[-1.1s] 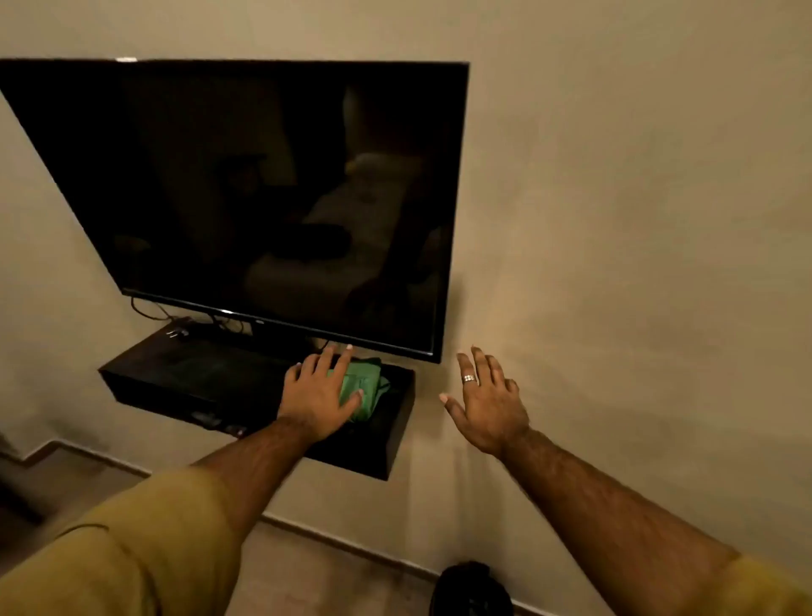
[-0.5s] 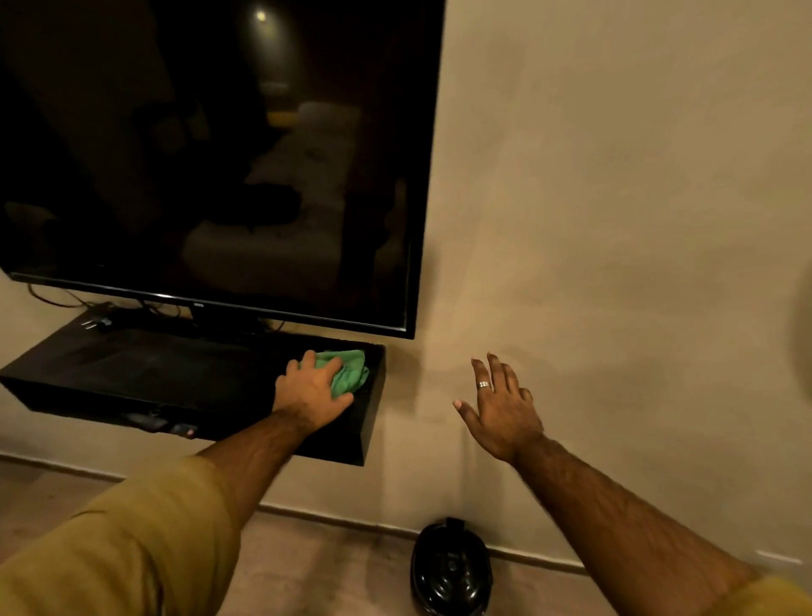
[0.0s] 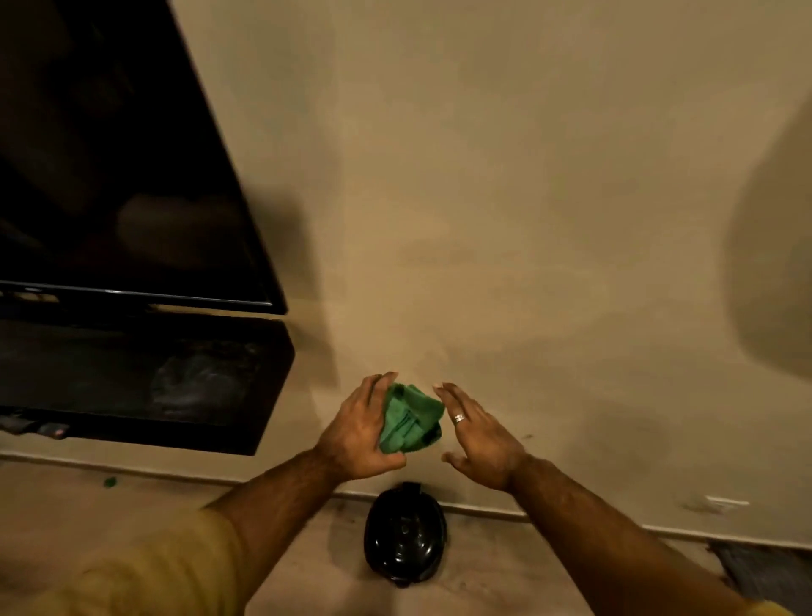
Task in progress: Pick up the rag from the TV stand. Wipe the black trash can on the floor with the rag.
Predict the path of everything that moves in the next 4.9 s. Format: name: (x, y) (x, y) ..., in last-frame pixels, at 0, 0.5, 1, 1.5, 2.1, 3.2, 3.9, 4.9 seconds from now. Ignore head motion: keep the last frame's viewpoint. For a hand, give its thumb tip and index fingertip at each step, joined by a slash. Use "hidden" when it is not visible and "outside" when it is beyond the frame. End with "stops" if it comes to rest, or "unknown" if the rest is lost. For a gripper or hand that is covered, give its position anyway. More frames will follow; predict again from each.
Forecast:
green rag: (410, 419) (429, 476) (419, 509) (380, 563) (374, 509) (419, 495) (375, 499) (417, 512)
left hand: (409, 459)/(394, 374) (443, 507)/(412, 421) (382, 530)/(368, 502) (379, 529)/(368, 501) (376, 527)/(366, 504) (388, 531)/(379, 506) (373, 522)/(364, 501) (377, 529)/(369, 505)
right hand: (443, 457)/(439, 387) (436, 487)/(427, 467) (425, 509)/(430, 493) (385, 571)/(380, 555) (385, 520)/(379, 503) (425, 505)/(424, 489) (386, 495)/(383, 488) (431, 521)/(423, 499)

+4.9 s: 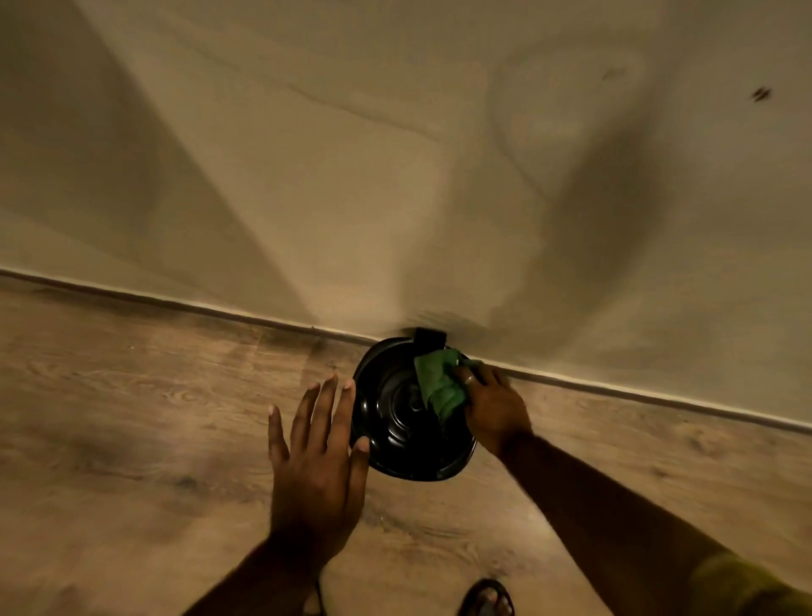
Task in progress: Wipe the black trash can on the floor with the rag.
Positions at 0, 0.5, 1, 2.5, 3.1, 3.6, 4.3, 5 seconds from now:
green rag: (440, 382) (451, 505) (372, 483) (469, 485) (347, 427) (379, 499) (371, 488) (506, 419)
left hand: (362, 436)/(348, 383) (365, 445)/(352, 390) (357, 443)/(344, 391) (370, 437)/(355, 388) (313, 438)/(296, 392) (306, 439)/(290, 392) (321, 451)/(306, 401) (339, 472)/(323, 408)
right hand: (468, 403)/(455, 364) (477, 509)/(456, 475) (386, 491)/(371, 470) (459, 508)/(469, 484) (359, 446)/(362, 415) (395, 503)/(391, 481) (398, 489)/(390, 469) (529, 439)/(526, 424)

